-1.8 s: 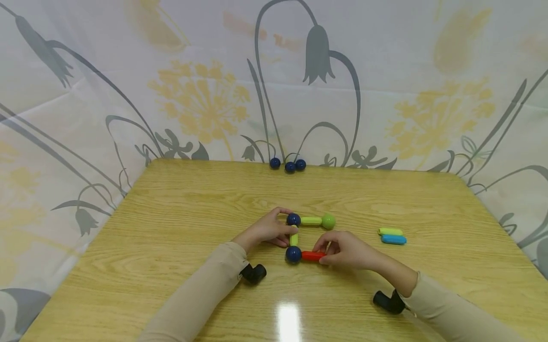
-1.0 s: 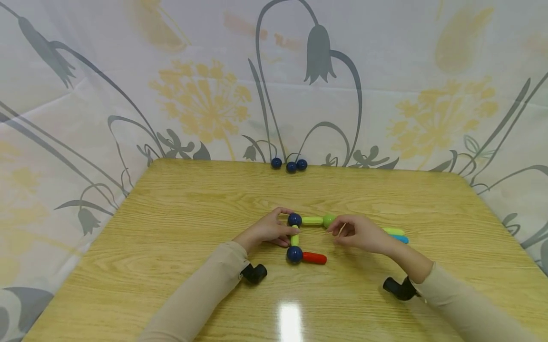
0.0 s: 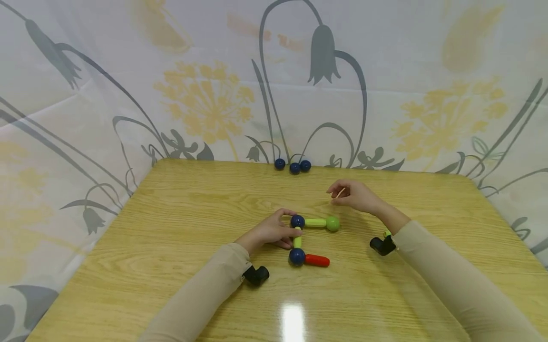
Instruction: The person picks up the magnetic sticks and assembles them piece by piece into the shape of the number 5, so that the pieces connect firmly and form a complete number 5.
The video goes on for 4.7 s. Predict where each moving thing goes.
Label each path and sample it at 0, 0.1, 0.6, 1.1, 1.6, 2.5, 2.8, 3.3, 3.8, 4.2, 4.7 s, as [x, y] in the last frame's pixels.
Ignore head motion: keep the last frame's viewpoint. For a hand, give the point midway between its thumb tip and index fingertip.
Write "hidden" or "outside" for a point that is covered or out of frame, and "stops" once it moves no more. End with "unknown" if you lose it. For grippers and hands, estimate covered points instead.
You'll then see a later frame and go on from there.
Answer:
dark blue magnetic ball: [306, 165] [306, 165] [306, 165] [306, 165] [311, 177] [332, 202] [337, 211] [340, 230] [342, 245] [344, 254] [343, 261]
left hand: [302, 222] [302, 222] [302, 222] [301, 223] [301, 224] [303, 222] [299, 219] [302, 238] [305, 248] stops
right hand: [332, 198] [330, 195] [323, 181] [312, 169] [312, 175] [333, 202] [336, 211] [340, 229] [340, 243] [343, 252] [342, 259]

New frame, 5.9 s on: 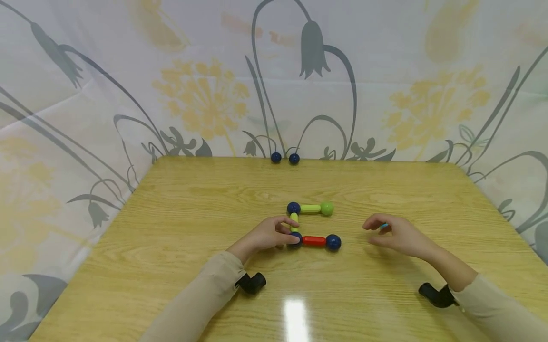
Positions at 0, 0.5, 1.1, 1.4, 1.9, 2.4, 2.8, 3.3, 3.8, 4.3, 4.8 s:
light blue magnetic stick: [384, 226] [384, 226] [392, 227] [389, 230] [385, 237] [378, 241] [368, 243] [356, 249] [344, 253] [335, 254] [334, 255]
right hand: [365, 234] [381, 232] [391, 229] [390, 229] [379, 233] [371, 237] [362, 238] [352, 242] [340, 238] [332, 237] [338, 229]

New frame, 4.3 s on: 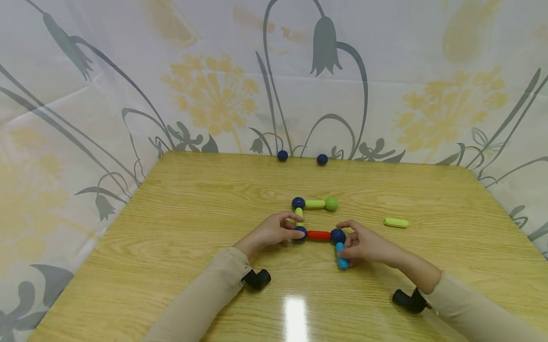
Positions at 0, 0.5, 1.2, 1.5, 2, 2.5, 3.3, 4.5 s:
dark blue magnetic ball: [338, 237] [338, 237] [338, 237] [338, 237] [338, 237] [335, 232] [333, 225] [334, 226]
dark blue magnetic ball: [322, 160] [322, 160] [322, 160] [350, 162] [350, 183] [354, 197] [348, 227] [338, 262]
light blue magnetic stick: [342, 256] [340, 257] [340, 257] [340, 257] [340, 257] [337, 251] [336, 244] [336, 243]
red magnetic stick: [319, 236] [319, 236] [319, 236] [319, 236] [319, 236] [317, 230] [315, 224] [316, 224]
left hand: [306, 227] [306, 228] [306, 228] [305, 228] [306, 226] [305, 220] [303, 213] [303, 214]
right hand: [339, 238] [345, 230] [349, 169] [356, 166] [351, 183] [353, 195] [344, 227] [339, 262]

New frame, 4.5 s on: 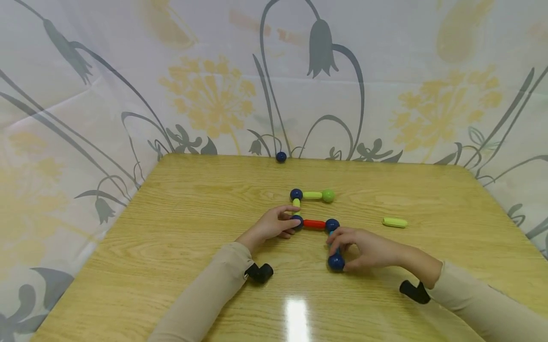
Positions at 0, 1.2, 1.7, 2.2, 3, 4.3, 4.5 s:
lime green magnetic stick: [395, 222] [395, 222] [395, 222] [395, 221] [388, 229] [342, 242] [337, 243]
right hand: [338, 262] [372, 237] [386, 230] [391, 223] [385, 231] [342, 242] [336, 244]

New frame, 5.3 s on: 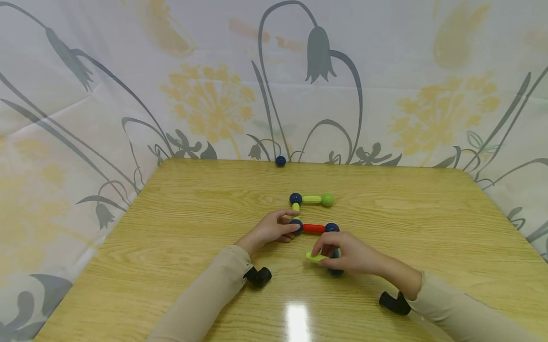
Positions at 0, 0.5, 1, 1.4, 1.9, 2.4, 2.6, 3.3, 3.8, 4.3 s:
left hand: [302, 219] [302, 219] [302, 218] [301, 219] [294, 211] [285, 197] [284, 189] [278, 163] [286, 160] [288, 166]
right hand: [317, 259] [317, 264] [330, 270] stops

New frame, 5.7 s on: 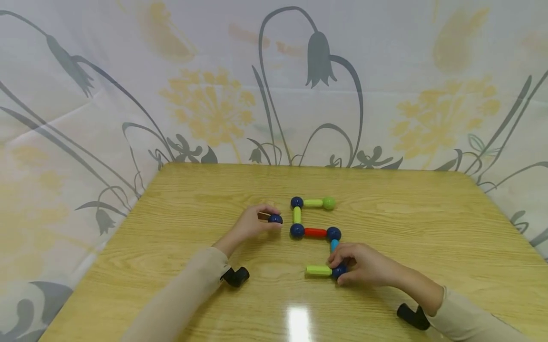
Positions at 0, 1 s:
dark blue magnetic ball: [275, 220] [294, 256]
left hand: [283, 218] [302, 256]

